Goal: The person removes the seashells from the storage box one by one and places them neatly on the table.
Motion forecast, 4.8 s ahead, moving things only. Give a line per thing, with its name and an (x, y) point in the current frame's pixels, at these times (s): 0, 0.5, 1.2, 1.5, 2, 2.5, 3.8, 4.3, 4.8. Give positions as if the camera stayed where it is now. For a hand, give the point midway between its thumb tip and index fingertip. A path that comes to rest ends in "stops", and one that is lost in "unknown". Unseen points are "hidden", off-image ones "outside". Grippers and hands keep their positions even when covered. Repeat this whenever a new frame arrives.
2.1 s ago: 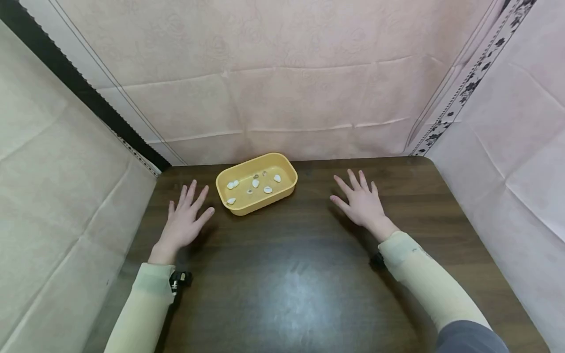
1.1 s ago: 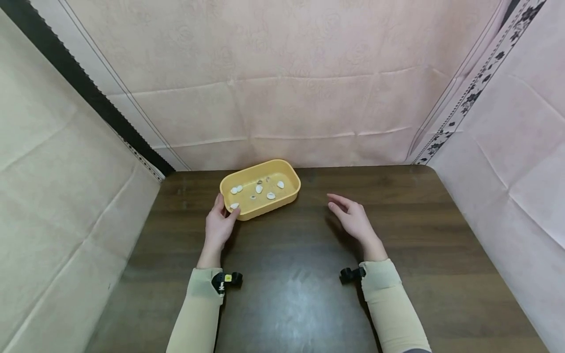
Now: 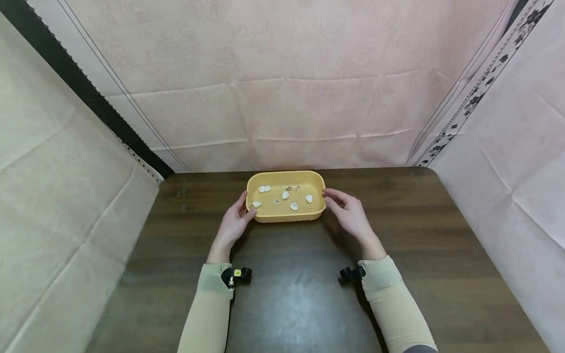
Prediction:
small white seashell: (285, 195) (285, 196) (284, 195) (285, 195) (285, 195) (285, 195) (286, 183) (313, 183) (341, 198)
right hand: (321, 195) (295, 191) (285, 193) (283, 195) (282, 196) (282, 197) (284, 186) (311, 184) (339, 200)

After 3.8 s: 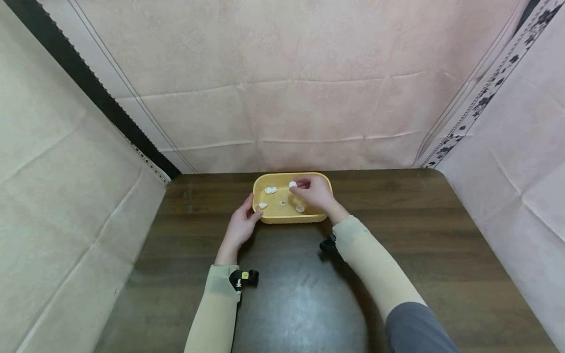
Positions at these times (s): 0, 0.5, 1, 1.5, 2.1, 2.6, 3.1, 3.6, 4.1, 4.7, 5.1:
small white seashell: (292, 184) (320, 184) (348, 199) (342, 215) stops
right hand: (290, 187) (318, 185) (345, 201) (340, 216) (338, 218) (338, 217) (337, 216) (343, 212) (348, 205) (307, 190) (297, 200)

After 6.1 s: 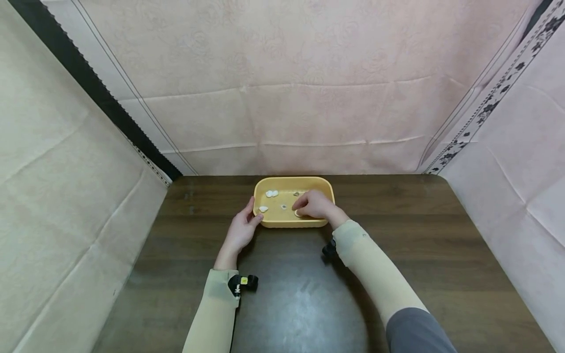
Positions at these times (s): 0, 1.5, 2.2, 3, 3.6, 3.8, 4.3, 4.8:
small white seashell: (299, 213) (298, 207) (305, 190) (334, 199) (352, 218) stops
right hand: (293, 211) (293, 207) (300, 190) (329, 200) (349, 220) stops

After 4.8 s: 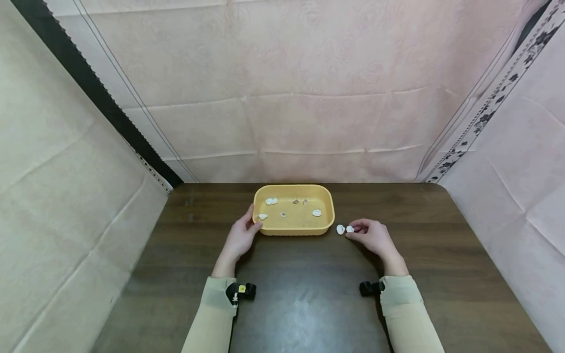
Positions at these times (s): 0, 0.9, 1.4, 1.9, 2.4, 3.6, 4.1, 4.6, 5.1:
right hand: (346, 231) (345, 230) (346, 231) (345, 231) (346, 231) (350, 220) (324, 216) (281, 220) (263, 215)

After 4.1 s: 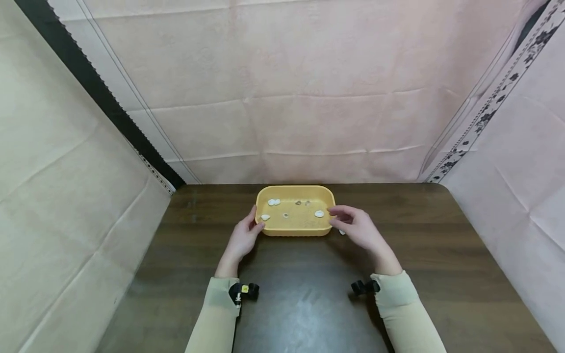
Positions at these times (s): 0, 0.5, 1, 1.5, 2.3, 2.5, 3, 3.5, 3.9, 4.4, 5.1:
small white seashell: (266, 217) (266, 217) (266, 217) (266, 216) (265, 217) (266, 216) (265, 212) (270, 207) (275, 207) (283, 202) (308, 192)
right hand: (327, 216) (284, 220) (266, 216) (263, 216) (263, 217) (264, 218) (261, 214) (266, 210) (270, 210) (278, 205) (302, 196)

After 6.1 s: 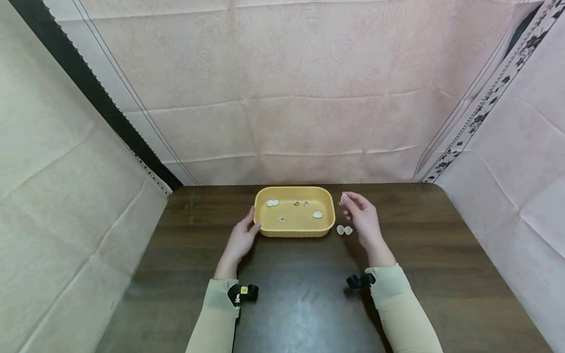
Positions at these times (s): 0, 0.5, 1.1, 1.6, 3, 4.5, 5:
small white seashell: (342, 199) (362, 205) (363, 207) (362, 217) (359, 230) stops
right hand: (340, 196) (359, 203) (359, 208) (357, 218) (355, 232) stops

